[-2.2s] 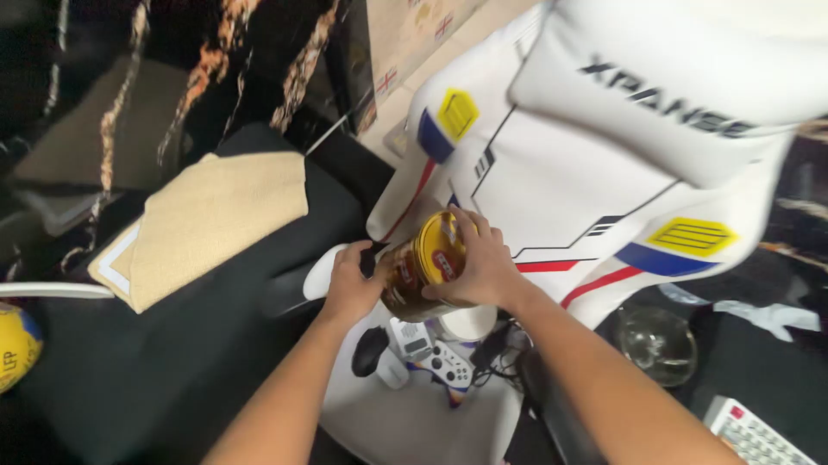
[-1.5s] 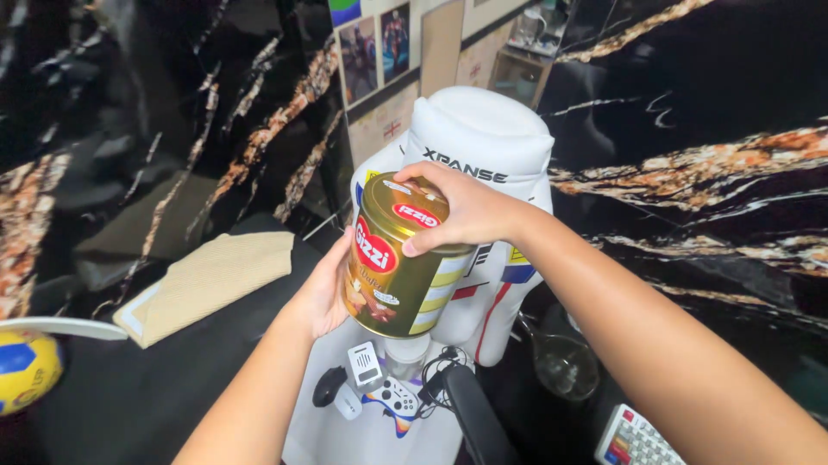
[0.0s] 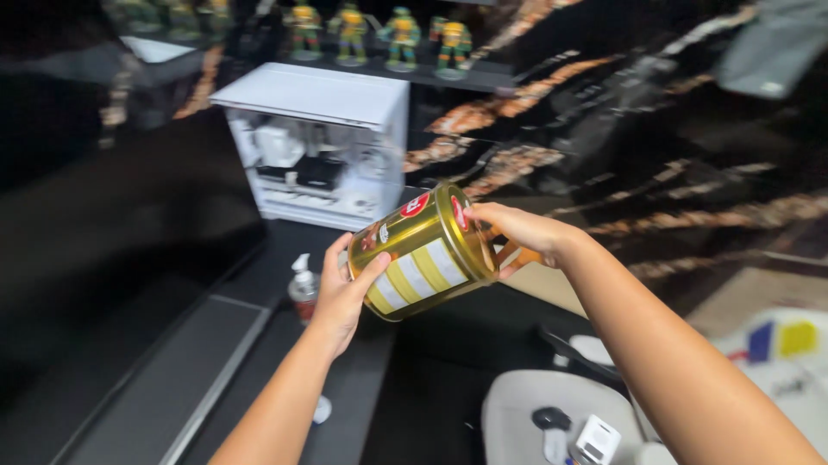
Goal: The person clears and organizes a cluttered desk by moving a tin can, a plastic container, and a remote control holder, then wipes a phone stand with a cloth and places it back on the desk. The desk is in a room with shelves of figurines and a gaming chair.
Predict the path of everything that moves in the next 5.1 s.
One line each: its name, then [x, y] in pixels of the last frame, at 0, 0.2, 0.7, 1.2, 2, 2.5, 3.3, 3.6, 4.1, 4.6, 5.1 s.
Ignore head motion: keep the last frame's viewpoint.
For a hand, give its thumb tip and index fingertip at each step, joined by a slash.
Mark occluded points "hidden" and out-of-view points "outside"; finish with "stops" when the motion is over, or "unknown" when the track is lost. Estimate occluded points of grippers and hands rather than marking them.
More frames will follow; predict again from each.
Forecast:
gold Gizzi wafer tin: [420, 253] [349, 261] [231, 341] outside outside outside outside outside outside outside outside
left hand: [387, 254]/[348, 234] [290, 256]/[268, 250] [141, 331]/[188, 344] outside unknown
right hand: [464, 209]/[470, 218] [385, 221]/[396, 226] [237, 270]/[251, 280] [126, 414]/[152, 420] unknown

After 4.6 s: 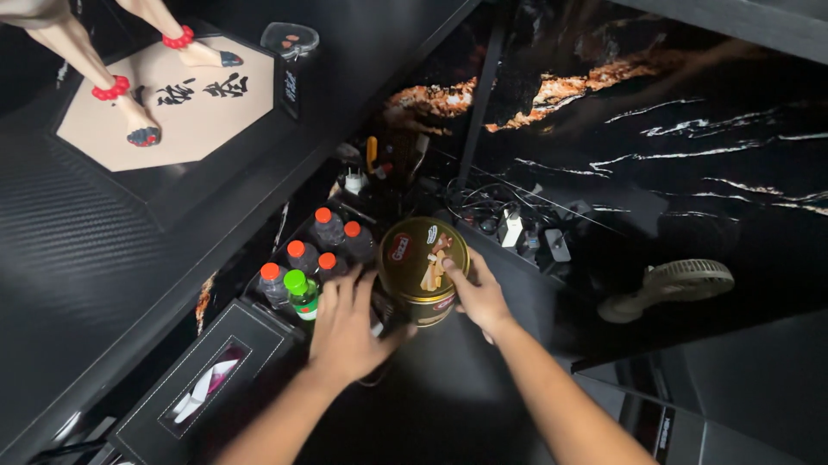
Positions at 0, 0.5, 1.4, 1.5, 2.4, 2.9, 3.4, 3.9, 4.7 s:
brown remote control holder basket: [378, 331] [377, 325] [380, 328] [380, 329] [330, 386] [267, 445] [266, 456] stops
left hand: [408, 331]/[375, 270] [406, 360]/[356, 284] [405, 366]/[348, 293] [413, 367]/[347, 290] [339, 455]/[280, 384] outside/[207, 449] outside/[168, 463] outside outside
right hand: [441, 259]/[457, 248] [436, 265]/[453, 252] [441, 289]/[471, 265] [445, 298]/[475, 275] [403, 378]/[423, 348] [358, 434]/[369, 386] [376, 422]/[384, 373] outside/[479, 451] outside

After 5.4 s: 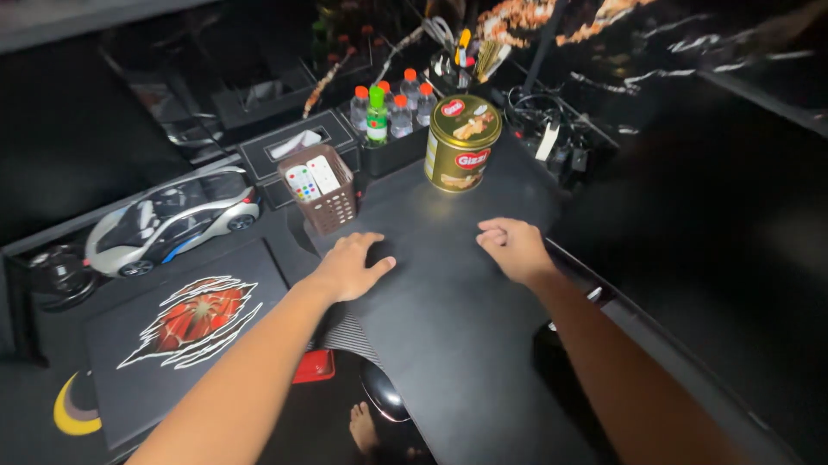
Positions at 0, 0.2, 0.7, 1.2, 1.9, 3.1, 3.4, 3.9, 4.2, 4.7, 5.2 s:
left hand: [390, 260]/[380, 239] [393, 251]/[388, 233] [385, 247]/[385, 222] [388, 243]/[384, 219] [382, 227]/[375, 217] outside outside outside outside outside outside
right hand: [485, 241]/[481, 229] [461, 222]/[459, 220] [435, 208]/[433, 204] [432, 205]/[433, 209] [449, 209]/[450, 215] outside outside outside outside outside outside

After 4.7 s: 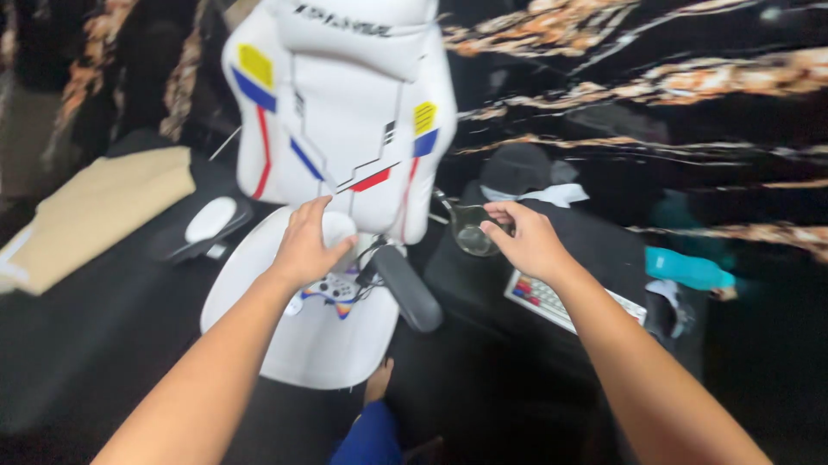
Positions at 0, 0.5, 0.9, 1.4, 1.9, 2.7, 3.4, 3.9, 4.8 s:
translucent plastic container with white lid: [338, 238] [338, 238] [338, 238] [343, 241] [332, 222] [462, 140] [739, 291] outside outside
left hand: [354, 241]/[330, 199] [314, 238]/[288, 203] [319, 233]/[295, 204] [334, 232]/[305, 203] [321, 216]/[294, 180] [466, 86]/[425, 15] outside outside unknown
right hand: [486, 226]/[486, 210] [368, 208]/[374, 197] [346, 219]/[355, 209] [329, 226]/[348, 215] [320, 197]/[331, 190] [473, 141]/[503, 100] [812, 329]/outside outside outside

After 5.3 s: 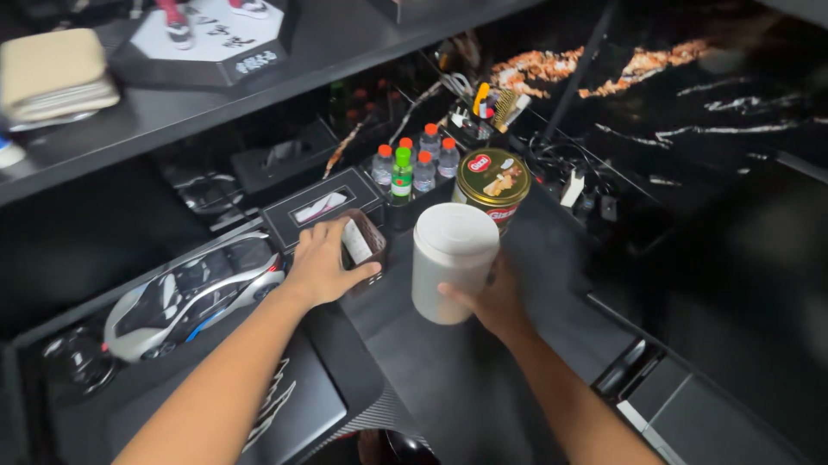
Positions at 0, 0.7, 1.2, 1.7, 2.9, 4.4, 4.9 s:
translucent plastic container with white lid: [453, 262] [436, 221] [431, 218] stops
brown remote control holder basket: [358, 248] [364, 243] [367, 241] [369, 238] [378, 236] [374, 234] [370, 235]
left hand: [379, 270]/[348, 221] [368, 261]/[353, 193] [371, 255]/[357, 190] [379, 250]/[361, 184] [384, 250]/[369, 184] [363, 265]/[344, 190] [364, 224]/[341, 187]
right hand: [442, 289]/[481, 243] [412, 241]/[461, 213] [402, 236]/[447, 217] [404, 236]/[456, 217] [412, 243]/[454, 227] [420, 231]/[442, 204] [445, 232]/[466, 209]

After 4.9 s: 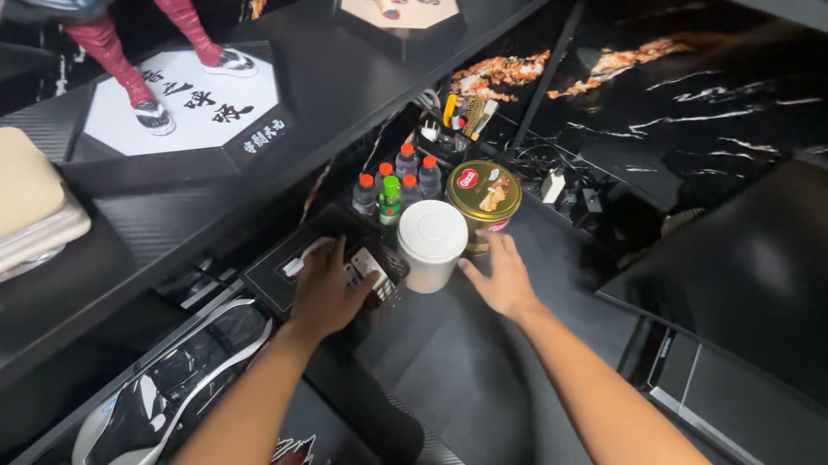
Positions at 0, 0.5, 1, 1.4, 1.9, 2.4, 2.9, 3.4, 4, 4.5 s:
left hand: [379, 274]/[342, 236] [431, 318]/[402, 280] [530, 390]/[503, 345] [539, 422]/[511, 372] [557, 444]/[526, 381] [623, 447]/[593, 387] [602, 382]/[579, 340] [490, 246]/[475, 206] [476, 198]/[455, 182] [479, 189]/[467, 170]
right hand: [463, 264]/[478, 235] [561, 332]/[574, 307] [712, 422]/[713, 393] [747, 464]/[741, 427] outside/[775, 451] outside outside/[827, 447] [640, 305]/[642, 289] [505, 225]/[521, 202] [493, 206]/[528, 174]

